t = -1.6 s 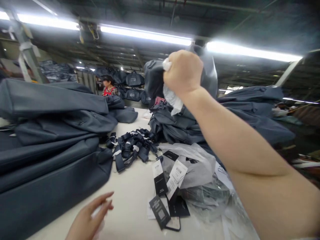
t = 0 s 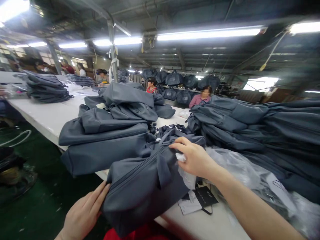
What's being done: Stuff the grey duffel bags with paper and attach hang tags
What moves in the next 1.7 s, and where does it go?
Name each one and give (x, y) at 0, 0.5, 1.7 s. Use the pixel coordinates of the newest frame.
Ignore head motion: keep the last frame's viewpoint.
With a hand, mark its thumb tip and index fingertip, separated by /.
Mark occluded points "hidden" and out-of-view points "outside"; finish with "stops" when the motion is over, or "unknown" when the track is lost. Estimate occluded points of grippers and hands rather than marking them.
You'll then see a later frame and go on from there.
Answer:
grey duffel bag: (147, 181) (154, 179) (153, 192)
crumpled white cloth: (185, 170) (191, 149) (192, 172)
left hand: (101, 198)/(112, 184) (102, 204)/(109, 191) (170, 156)/(163, 157)
right hand: (181, 157)/(170, 145) (187, 138)/(183, 129) (180, 162)/(179, 151)

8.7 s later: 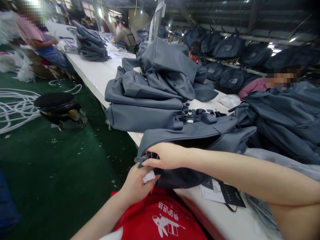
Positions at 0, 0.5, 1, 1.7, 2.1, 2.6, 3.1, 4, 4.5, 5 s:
grey duffel bag: (190, 152) (190, 154) (190, 154) (190, 153) (187, 155) (185, 156) (185, 153) (191, 162) (192, 156) (186, 157)
small white cloth wad: (149, 177) (125, 172) (129, 174) (134, 178) (121, 169) (143, 140) (143, 137) (151, 136) (200, 107) (213, 119)
left hand: (157, 174)/(160, 167) (133, 166)/(135, 166) (140, 170)/(138, 168) (141, 170)/(141, 176) (134, 163)/(130, 158) (150, 142)/(149, 132) (154, 139)/(150, 130) (158, 132)/(159, 126) (200, 112)/(204, 111) (218, 129)/(207, 125)
right hand: (147, 161)/(147, 158) (155, 152)/(152, 153) (146, 165)/(142, 165) (144, 166)/(144, 167) (155, 160)/(153, 156) (172, 164)/(169, 164) (178, 151)/(175, 147) (197, 185)/(183, 172) (238, 148)/(236, 124) (222, 141)/(222, 124)

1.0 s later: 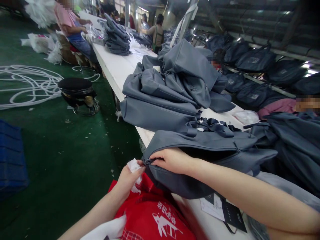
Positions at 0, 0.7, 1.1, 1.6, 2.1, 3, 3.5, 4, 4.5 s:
grey duffel bag: (198, 162) (197, 161) (195, 162) (191, 162) (192, 159) (198, 170) (203, 164) (195, 164) (199, 168)
small white cloth wad: (134, 167) (138, 172) (128, 160) (154, 138) (154, 134) (163, 135) (220, 116) (231, 131) (245, 147)
left hand: (145, 165)/(143, 164) (146, 166)/(145, 171) (141, 157)/(138, 151) (160, 141)/(160, 130) (165, 138)/(162, 129) (171, 133)/(172, 127) (220, 121)/(223, 121) (235, 143)/(223, 136) (240, 157)/(236, 156)
right hand: (153, 162)/(149, 161) (150, 162)/(149, 164) (163, 159)/(160, 155) (178, 167)/(174, 167) (187, 156)/(183, 152) (202, 194)/(188, 178) (254, 168)/(258, 141) (236, 157)/(240, 138) (240, 166)/(242, 152)

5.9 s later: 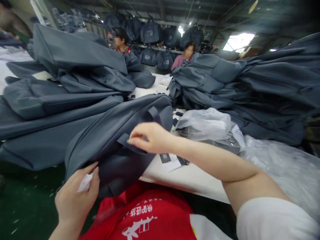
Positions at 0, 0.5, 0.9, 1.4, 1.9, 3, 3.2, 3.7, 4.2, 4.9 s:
bunch of black and white hang tags: (171, 144) (171, 144) (171, 144) (173, 140) (179, 147) (187, 161) (182, 169) (196, 183) (174, 165) (132, 198)
small white cloth wad: (86, 183) (104, 192) (128, 187) (135, 183) (162, 157) (180, 162) (170, 179) (180, 165) (165, 153) (119, 197)
left hand: (100, 171)/(100, 162) (123, 186)/(124, 180) (139, 183)/(143, 180) (145, 181)/(146, 174) (170, 163)/(162, 138) (188, 169)/(184, 167) (184, 162)/(185, 168) (193, 180)/(190, 174) (176, 162)/(173, 158) (136, 192)/(139, 188)
right hand: (130, 143)/(131, 140) (125, 109)/(128, 99) (166, 127)/(167, 130) (180, 134)/(179, 135) (190, 135)/(186, 138) (196, 145)/(192, 149) (196, 145)/(191, 150) (211, 147)/(206, 153) (179, 157)/(181, 158) (137, 169)/(141, 170)

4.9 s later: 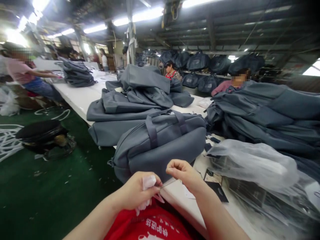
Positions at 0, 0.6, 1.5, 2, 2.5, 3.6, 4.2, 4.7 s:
grey duffel bag: (160, 147) (155, 150) (154, 152) (156, 150) hidden (157, 150) (154, 149) (149, 146)
bunch of black and white hang tags: (156, 194) (134, 152) (130, 140) (143, 145) hidden (154, 155) (159, 141) (156, 147)
small white cloth wad: (147, 187) (124, 145) (132, 141) (136, 139) hidden (137, 156) (135, 134) (122, 123)
left hand: (161, 190)/(163, 190) (139, 138)/(139, 139) (151, 145)/(143, 139) (148, 127)/(144, 134) unknown
right hand: (166, 171)/(168, 175) (155, 130)/(153, 134) (149, 129)/(150, 130) (165, 126)/(164, 134) (149, 171)/(144, 150) (156, 151)/(159, 145) (159, 139)/(161, 139) (158, 146)/(160, 143)

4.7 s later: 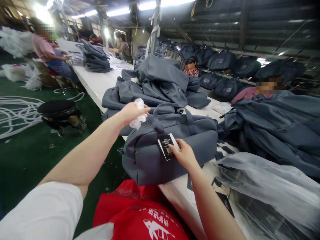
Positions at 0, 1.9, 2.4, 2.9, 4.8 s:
grey duffel bag: (169, 145) (169, 145) (169, 145) (160, 146) (138, 179)
bunch of black and white hang tags: (168, 146) (164, 147) (164, 147) (164, 147) (115, 169)
crumpled white cloth: hidden hidden (222, 153) (218, 139) (221, 161)
small white cloth wad: (138, 115) (136, 212) (117, 181) (127, 177) hidden
left hand: (150, 110)/(147, 111) (139, 214)/(145, 210) (121, 173)/(123, 177) (133, 162)/(135, 164) unknown

